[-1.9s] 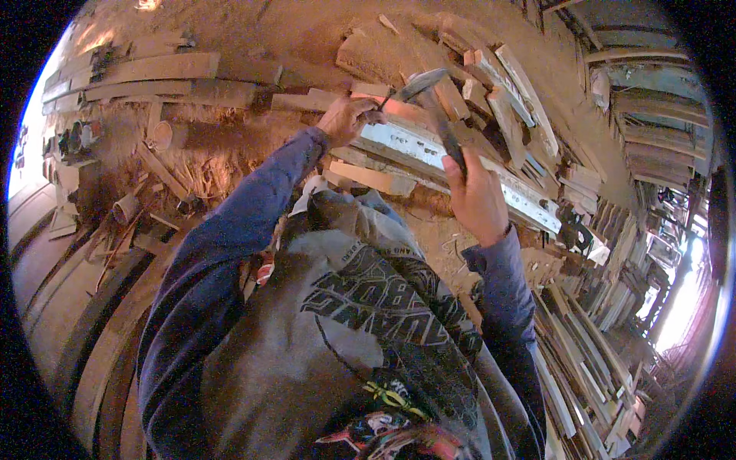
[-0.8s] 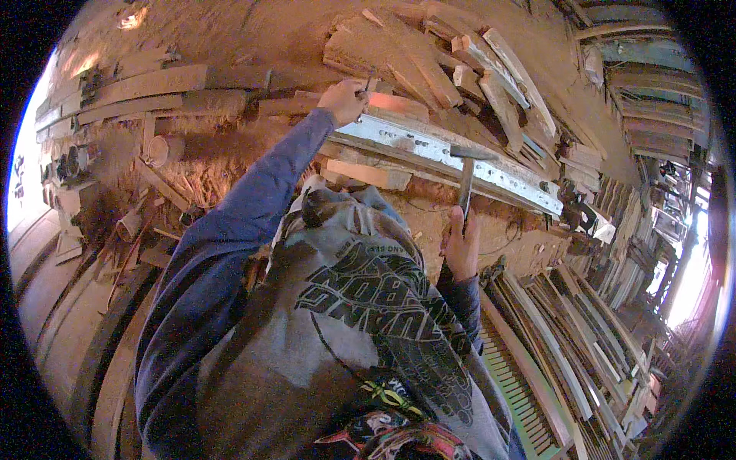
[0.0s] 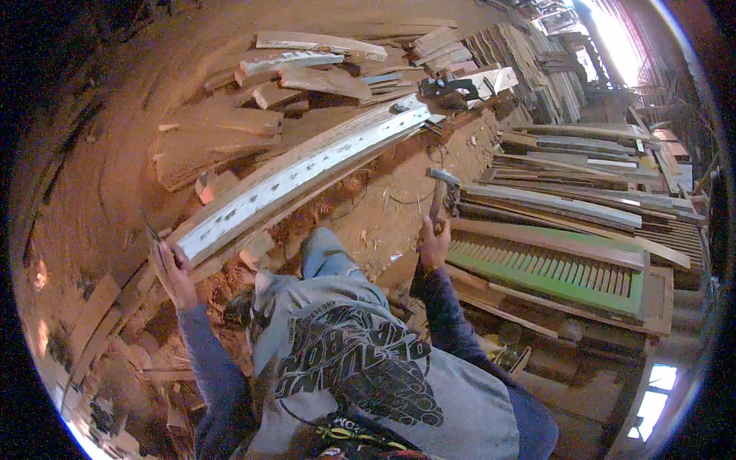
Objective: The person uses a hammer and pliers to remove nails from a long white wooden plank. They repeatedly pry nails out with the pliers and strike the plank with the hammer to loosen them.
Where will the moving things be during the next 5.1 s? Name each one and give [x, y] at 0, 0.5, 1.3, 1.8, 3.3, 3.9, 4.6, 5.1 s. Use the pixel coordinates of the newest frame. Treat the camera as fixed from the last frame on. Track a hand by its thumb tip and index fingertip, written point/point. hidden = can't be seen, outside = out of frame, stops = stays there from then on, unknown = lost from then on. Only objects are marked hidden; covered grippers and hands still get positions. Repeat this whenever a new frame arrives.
hammer with dark handle: [436, 204] [435, 113] [432, 118] [432, 122] [440, 119] stops
thin metal nail punch: [153, 233] [341, 153] [357, 122] [372, 123] [360, 123] stops
black pincer pliers with orange bands: hidden [414, 117] [414, 117] [414, 117] [452, 117] [443, 106] [442, 108] [452, 115]
left hand: [164, 243]/[171, 246] [323, 183]/[321, 180] [328, 134]/[325, 135] [347, 135]/[343, 135] [396, 124]/[392, 119] [405, 125]/[401, 121] [404, 127]/[401, 123] [405, 94]/[409, 96]
right hand: [426, 218]/[431, 219] [443, 126]/[445, 116] [437, 127]/[437, 117] [435, 130]/[433, 120] [470, 149]/[458, 143] [462, 122]/[451, 130] [455, 131]/[455, 133] [470, 153]/[469, 146]

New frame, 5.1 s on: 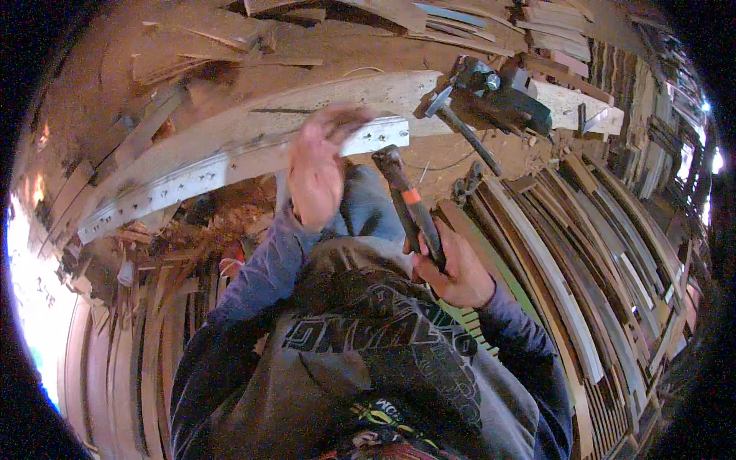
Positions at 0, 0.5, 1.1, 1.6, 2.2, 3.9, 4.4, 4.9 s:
black pincer pliers with orange bands: [409, 205] [438, 230] [474, 229] [475, 217] [426, 192] [417, 177] [369, 219] [381, 190]
handful of small rusty nails: hidden hidden hidden hidden hidden [285, 167] [308, 171] [246, 174]
left hand: [315, 121]/[359, 107] [346, 92]/[393, 105] [409, 87]/[415, 81] [425, 62]/[424, 56] [282, 168]/[301, 199] [244, 157]/[274, 149] [256, 150]/[320, 119] [224, 160]/[244, 168]
right hand: [418, 260]/[426, 248] [465, 280]/[450, 262] [467, 274]/[460, 243] [476, 264]/[467, 234] [453, 224]/[433, 202] [441, 205]/[451, 194] [423, 250]/[394, 222] [428, 225]/[414, 202]

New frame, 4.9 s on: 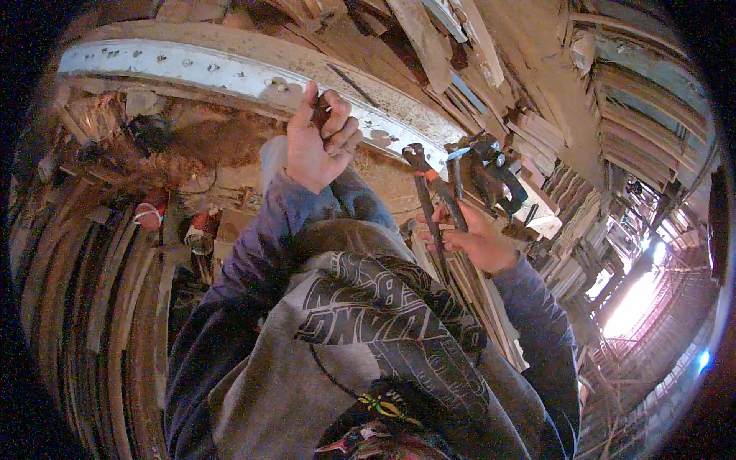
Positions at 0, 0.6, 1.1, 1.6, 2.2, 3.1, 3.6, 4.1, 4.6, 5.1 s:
black pincer pliers with orange bands: [432, 193] [429, 172] [441, 166] [431, 176] [402, 215] [409, 173] [413, 152] [410, 148] [396, 205] [383, 215]
handful of small rusty nails: [323, 112] [317, 102] [326, 105] [322, 101] [369, 153] hidden hidden hidden hidden [322, 157]
left hand: [305, 85]/[335, 105] [303, 76]/[330, 101] [312, 80]/[336, 105] [310, 78]/[333, 103] [348, 94]/[404, 117] [297, 109]/[299, 132] [302, 106]/[294, 132] [304, 113]/[303, 128] [267, 112]/[288, 130] [295, 112]/[338, 121]
right hand: [442, 238]/[433, 216] [467, 198]/[437, 177] [466, 174]/[442, 164] [452, 201]/[450, 192] [424, 264]/[410, 242] [420, 199]/[413, 190] [427, 169]/[416, 167] [414, 165]/[411, 159] [404, 249]/[413, 235] [417, 260]/[406, 244]

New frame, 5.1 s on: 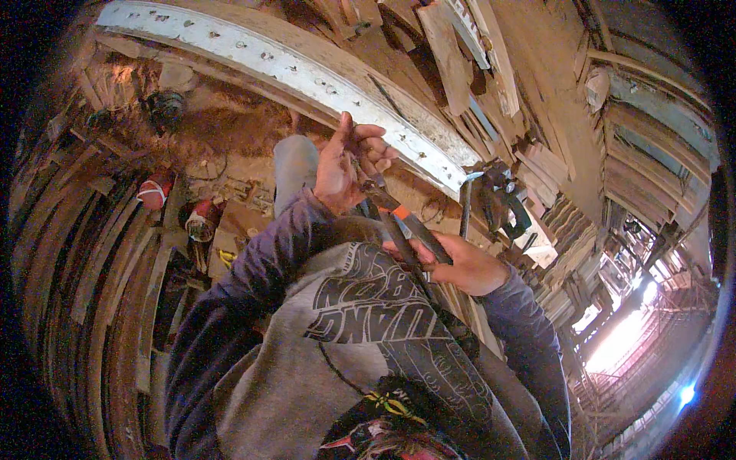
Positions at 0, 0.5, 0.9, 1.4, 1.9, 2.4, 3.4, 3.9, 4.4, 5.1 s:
black pincer pliers with orange bands: [404, 227] [398, 159] [384, 135] [399, 141] [376, 212] [388, 247] [350, 143] [331, 123] [371, 138] [295, 179]
handful of small rusty nails: [354, 163] hidden hidden hidden [319, 150] hidden hidden hidden hidden [244, 74]
left hand: [334, 116]/[375, 132] [310, 108]/[316, 136] [315, 103]/[315, 124] [313, 101]/[313, 128] [276, 108]/[335, 112] [326, 139]/[367, 149] [229, 65]/[228, 88] [230, 69]/[216, 95] [231, 85]/[228, 98] [228, 41]/[260, 59]
right hand: [430, 272]/[422, 256] [412, 191]/[398, 179] [399, 143]/[384, 146] [403, 164]/[411, 167] [413, 263]/[387, 241] [416, 293]/[398, 273] [363, 170]/[350, 164] [364, 154]/[356, 138] [391, 147]/[377, 141] [310, 254]/[307, 228]

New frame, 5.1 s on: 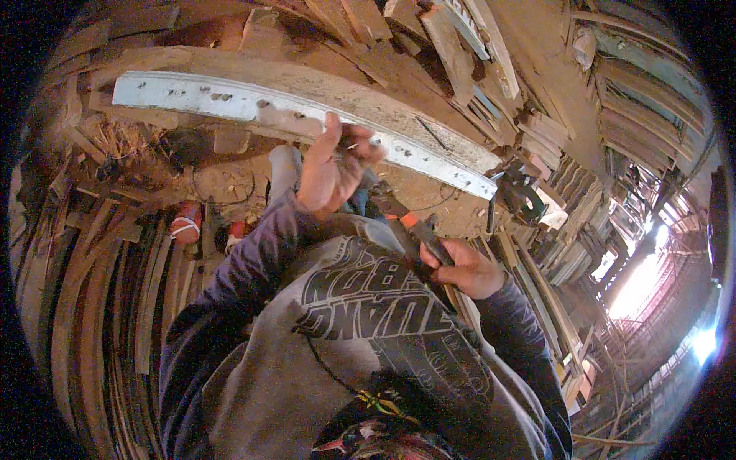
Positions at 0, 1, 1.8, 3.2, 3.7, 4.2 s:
black pincer pliers with orange bands: [408, 229] [422, 196] [440, 175] [392, 241] [399, 179] [389, 159]
left hand: [318, 115]/[360, 135] [318, 131]/[325, 159] [317, 132]/[317, 157] [320, 136]/[345, 157] [314, 130]/[318, 153] [320, 131]/[321, 155]
right hand: [432, 278]/[426, 262] [435, 224]/[424, 210] [457, 177]/[436, 172] [413, 278]/[406, 265] [410, 208]/[404, 199] [407, 157]/[392, 158]

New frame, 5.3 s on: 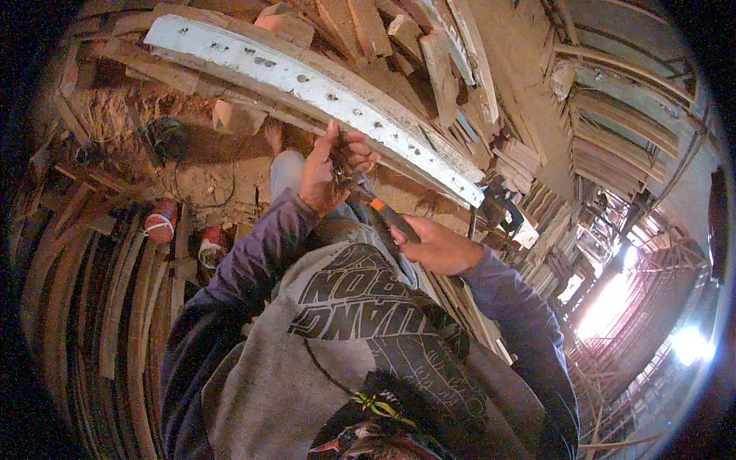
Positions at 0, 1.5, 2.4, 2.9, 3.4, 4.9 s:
black pincer pliers with orange bands: [384, 213] [427, 177] [389, 218] [399, 175] [400, 142] [395, 175]
left hand: [324, 121]/[357, 138] [333, 126]/[340, 151] [322, 121]/[368, 136] [315, 131]/[324, 142] [343, 122]/[336, 145] [306, 123]/[325, 143]
right hand: [400, 253]/[397, 243] [419, 198]/[425, 191] [410, 251]/[391, 233] [414, 207]/[395, 184] [420, 138]/[402, 142] [413, 203]/[399, 180]

